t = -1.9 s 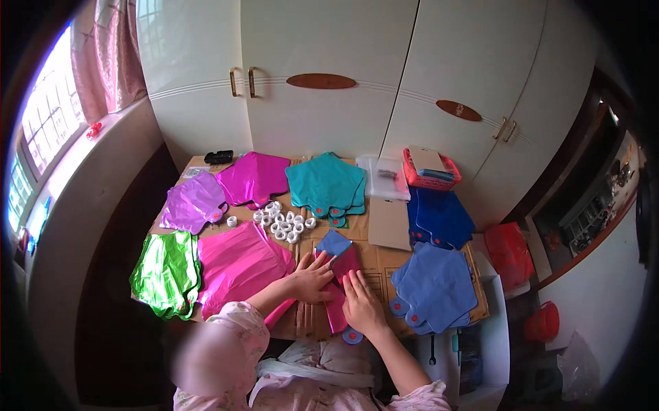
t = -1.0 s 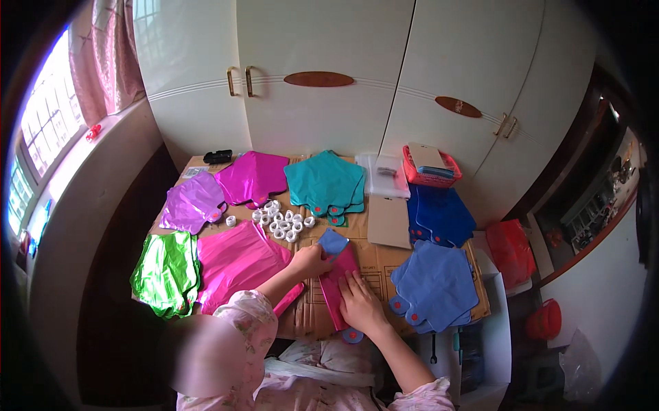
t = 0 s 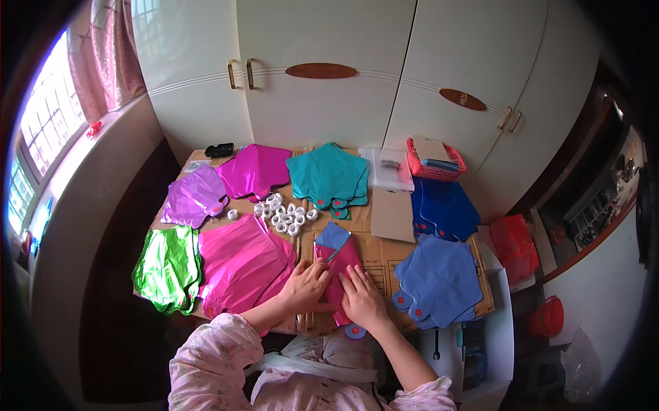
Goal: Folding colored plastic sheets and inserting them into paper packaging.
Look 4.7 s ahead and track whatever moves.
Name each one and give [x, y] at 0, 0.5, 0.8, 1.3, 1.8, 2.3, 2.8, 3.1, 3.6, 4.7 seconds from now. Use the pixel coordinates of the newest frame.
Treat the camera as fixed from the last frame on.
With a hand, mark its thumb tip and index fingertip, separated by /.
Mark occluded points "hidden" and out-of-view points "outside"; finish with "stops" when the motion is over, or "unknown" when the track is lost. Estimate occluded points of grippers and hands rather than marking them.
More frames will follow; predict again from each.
left hand: [333, 308]/[330, 271] [337, 292]/[324, 263] [336, 263]/[324, 260] [338, 264]/[331, 250] [332, 258]/[327, 256] [328, 261]/[324, 257] [328, 264]/[321, 259] [326, 264]/[320, 259] [325, 267]/[320, 259] [336, 259]/[342, 234]

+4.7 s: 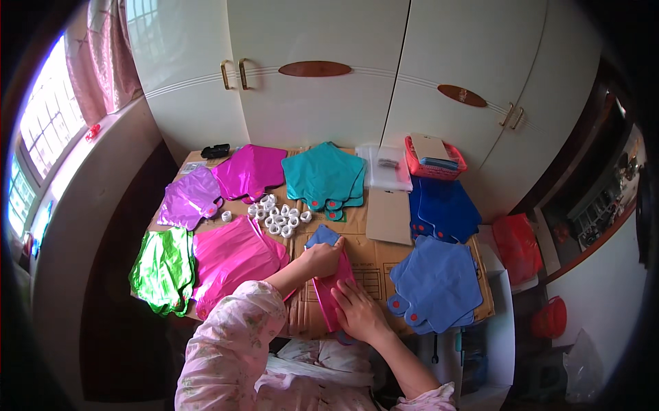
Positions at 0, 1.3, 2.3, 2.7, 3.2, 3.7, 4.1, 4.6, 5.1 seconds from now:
left hand: [331, 261]/[337, 235] [337, 281]/[336, 234] [314, 270]/[304, 237] [321, 279]/[314, 262] [319, 280]/[309, 270] [321, 280]/[311, 270] [321, 281]/[313, 272] [321, 283]/[312, 273] [322, 287]/[308, 278]
right hand: [338, 308]/[336, 288] [359, 304]/[365, 289] [336, 305]/[334, 293] [338, 308]/[333, 296] [339, 293]/[336, 288] [331, 297]/[333, 288] [333, 296]/[341, 280] stops

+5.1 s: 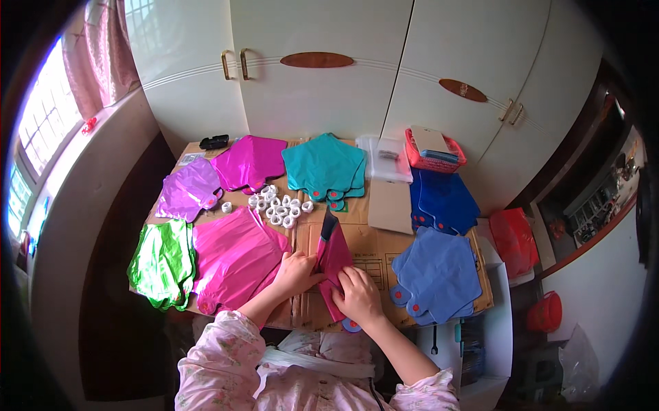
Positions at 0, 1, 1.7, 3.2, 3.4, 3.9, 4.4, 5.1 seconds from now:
pink and blue foil sheet bundle: [334, 266] [335, 267] [335, 267] [337, 278] [346, 285] [346, 289] [345, 282] [333, 264]
left hand: [324, 278]/[310, 268] [323, 276]/[315, 268] [316, 277]/[309, 271] [316, 279]/[321, 272] [320, 282]/[326, 275] [320, 284]/[325, 278] [319, 277]/[320, 269] [328, 268]/[320, 259]
right hand: [335, 287]/[341, 273] [336, 287]/[344, 279] [333, 288]/[334, 277] [341, 292]/[342, 276] [340, 296]/[342, 279] [351, 297]/[348, 278] [348, 262]/[347, 258] [339, 293]/[339, 277]

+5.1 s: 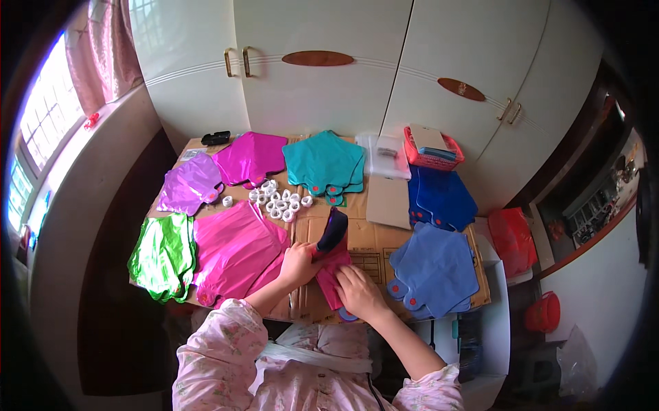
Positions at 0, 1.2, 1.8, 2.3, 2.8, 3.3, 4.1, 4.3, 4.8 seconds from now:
pink and blue foil sheet bundle: [332, 258] [331, 256] [334, 261] [340, 269] [337, 275] [341, 277] [346, 286] [348, 288] [348, 306]
left hand: [326, 261]/[319, 253] [329, 262]/[325, 246] [327, 265]/[325, 252] [324, 266]/[324, 257] [320, 269]/[325, 262] [318, 271]/[330, 262] [316, 282]/[332, 264] [316, 290]/[332, 264] [326, 324]/[333, 280]
right hand: [337, 286]/[338, 270] [339, 284]/[341, 264] [347, 256]/[349, 256] [354, 253]/[358, 250] [343, 276]/[340, 269] [345, 276]/[348, 263] [358, 262]/[348, 248] [353, 264]/[342, 258] [360, 298]/[343, 285]

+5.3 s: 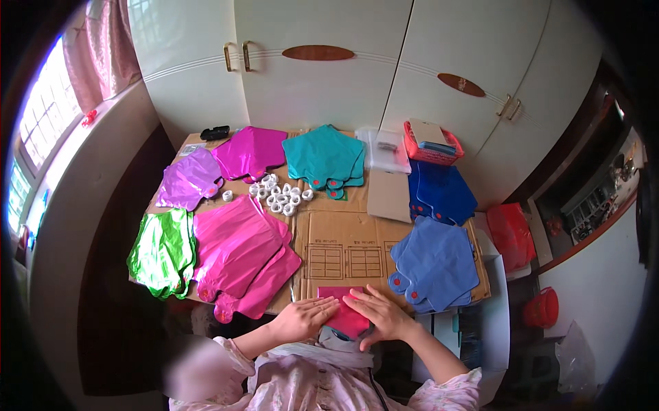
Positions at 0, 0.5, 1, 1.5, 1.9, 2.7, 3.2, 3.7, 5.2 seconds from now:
pink and blue foil sheet bundle: [344, 312] [341, 298] [339, 294] [342, 292] [341, 292] [346, 260] [345, 259] [347, 264] [339, 274]
left hand: [321, 322]/[337, 302] [323, 299]/[321, 299] [320, 298]/[319, 298] [325, 295]/[325, 296] [321, 284]/[323, 284] [326, 245]/[327, 240] [332, 244]/[329, 246] [326, 252]/[329, 250] [323, 262]/[332, 258]
right hand: [358, 328]/[346, 302] [353, 301]/[349, 303] [361, 290]/[360, 284] [358, 294]/[362, 287] [357, 290]/[360, 281] [363, 244]/[361, 244] [360, 241]/[359, 238] [362, 245]/[361, 241] [350, 277]/[344, 255]

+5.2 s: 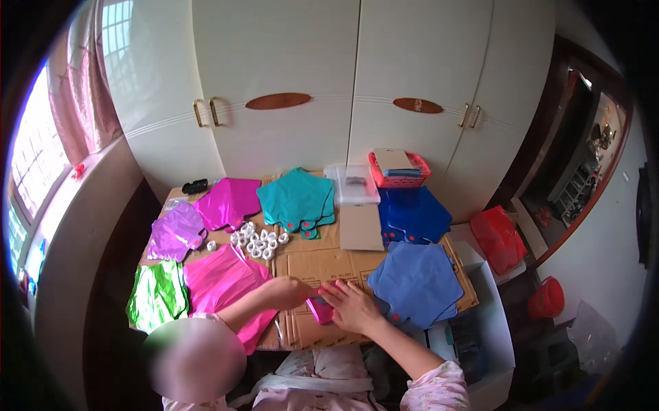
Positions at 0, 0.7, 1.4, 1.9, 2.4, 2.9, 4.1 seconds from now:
pink and blue foil sheet bundle: [323, 307] [331, 324] [331, 324] [329, 324] [331, 325] [333, 366] [327, 305]
brown paper packaging card: [361, 227] [365, 226] [363, 226] [363, 227] [366, 230] [339, 287] [327, 297]
left hand: [307, 298]/[315, 294] [353, 248]/[352, 247] [352, 247]/[353, 246] [353, 245]/[353, 244] [352, 240]/[352, 240] [299, 302]/[302, 298] [309, 340]/[312, 321]
right hand: [335, 309]/[325, 289] [331, 353]/[331, 312] [334, 352]/[331, 313] [332, 351]/[330, 313] [335, 350]/[330, 312] [342, 365]/[334, 354] [320, 305]/[328, 292]

